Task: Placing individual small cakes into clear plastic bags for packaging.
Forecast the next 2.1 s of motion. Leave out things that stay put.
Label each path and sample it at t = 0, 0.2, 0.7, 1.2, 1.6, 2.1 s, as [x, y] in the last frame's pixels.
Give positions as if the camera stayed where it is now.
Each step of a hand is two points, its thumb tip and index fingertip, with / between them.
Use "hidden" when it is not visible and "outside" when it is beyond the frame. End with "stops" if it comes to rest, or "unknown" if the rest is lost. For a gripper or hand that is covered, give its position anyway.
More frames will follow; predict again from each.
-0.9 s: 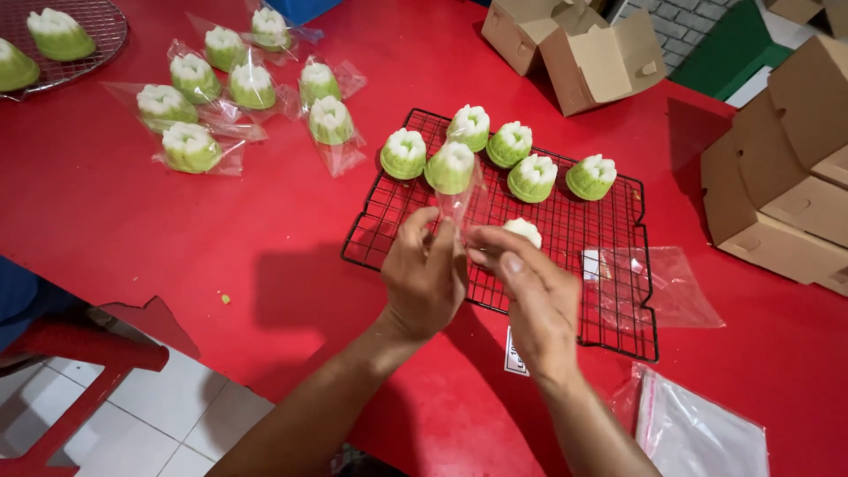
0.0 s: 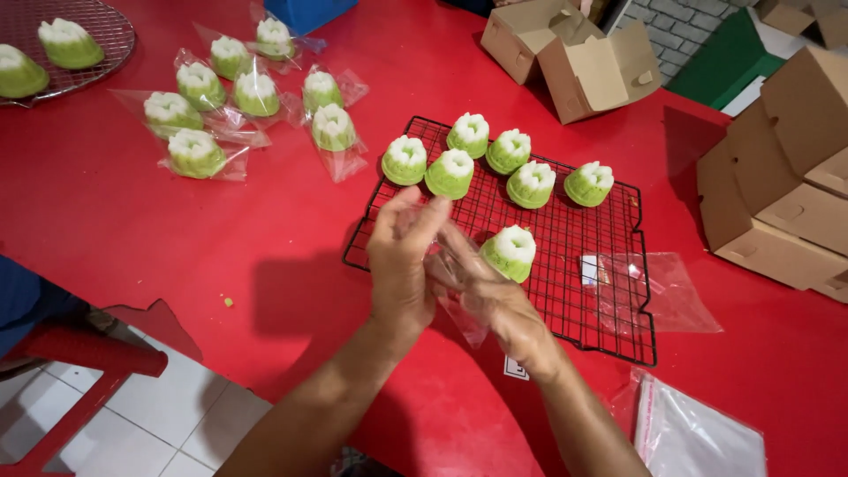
clear plastic bag: [450, 281] [442, 258] [426, 232] [430, 232] [420, 233] [404, 230]
left hand: [444, 199]/[414, 188] [437, 200]/[419, 195] [402, 190]/[399, 193] [406, 195]/[399, 202] [384, 192]/[383, 199] [352, 176]/[372, 170]
right hand: [465, 307]/[437, 240] [443, 321]/[425, 237] [452, 283]/[450, 254] [477, 258]/[475, 250] [521, 246]/[508, 240] [485, 260]/[521, 240]

